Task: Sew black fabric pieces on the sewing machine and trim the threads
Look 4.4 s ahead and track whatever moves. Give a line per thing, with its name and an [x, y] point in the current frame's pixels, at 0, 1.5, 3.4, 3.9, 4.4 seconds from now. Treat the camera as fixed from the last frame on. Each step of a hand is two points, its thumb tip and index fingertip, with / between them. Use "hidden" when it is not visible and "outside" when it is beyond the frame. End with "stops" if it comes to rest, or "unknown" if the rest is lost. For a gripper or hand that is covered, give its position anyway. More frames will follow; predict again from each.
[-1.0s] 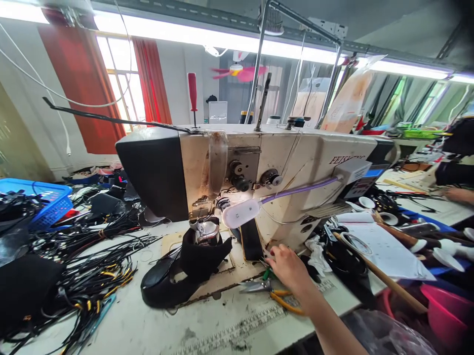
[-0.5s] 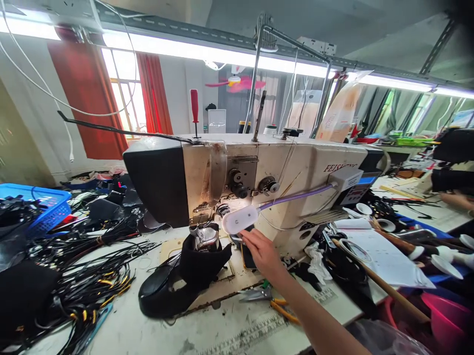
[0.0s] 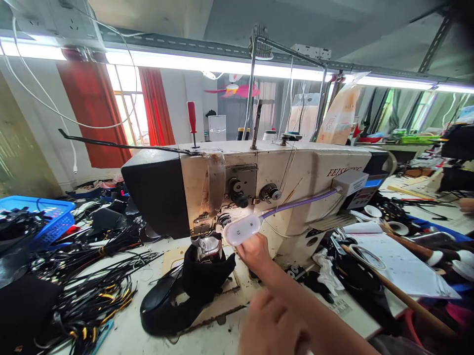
black fabric piece: [187, 289] [193, 272] [193, 269] [197, 270] [197, 269]
left hand: [291, 311]/[296, 317] [199, 247]/[199, 255] unknown
right hand: [231, 235]/[232, 242] [217, 264]/[210, 263] [218, 270]/[221, 268] [203, 284]/[210, 291] [206, 276]/[209, 287]

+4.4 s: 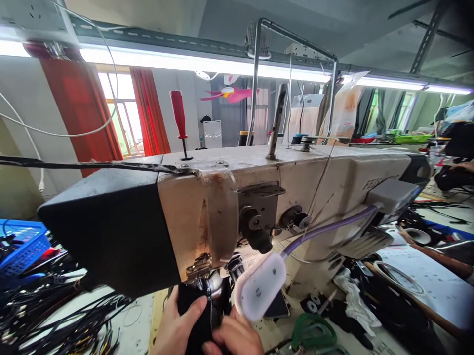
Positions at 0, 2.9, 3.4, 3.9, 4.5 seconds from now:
black fabric piece: [195, 318] hidden [202, 321] [197, 319] [197, 331]
right hand: [207, 338]/[212, 349] [235, 278]/[230, 283] [229, 268]/[217, 271] [230, 272]/[221, 275] [212, 309]/[200, 309]

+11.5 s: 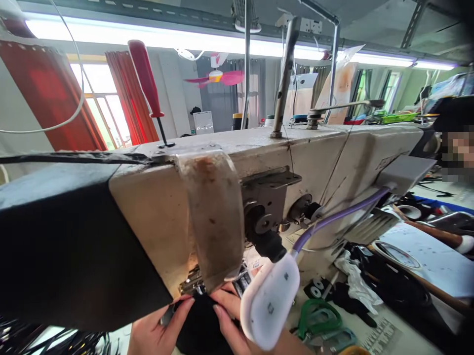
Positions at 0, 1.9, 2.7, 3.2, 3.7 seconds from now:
left hand: [187, 301]/[190, 299] [158, 328]/[168, 327] [184, 314]/[191, 309] [190, 304]/[194, 299] [191, 300]/[189, 296]

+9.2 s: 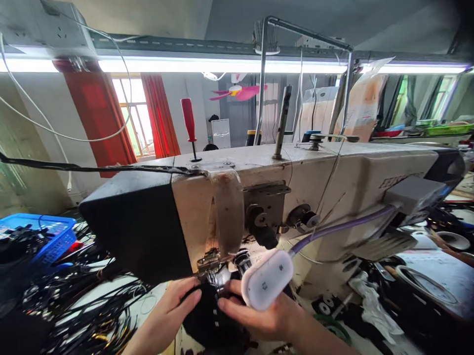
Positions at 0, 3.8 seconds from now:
left hand: [199, 298]/[204, 288] [209, 284]/[202, 283]

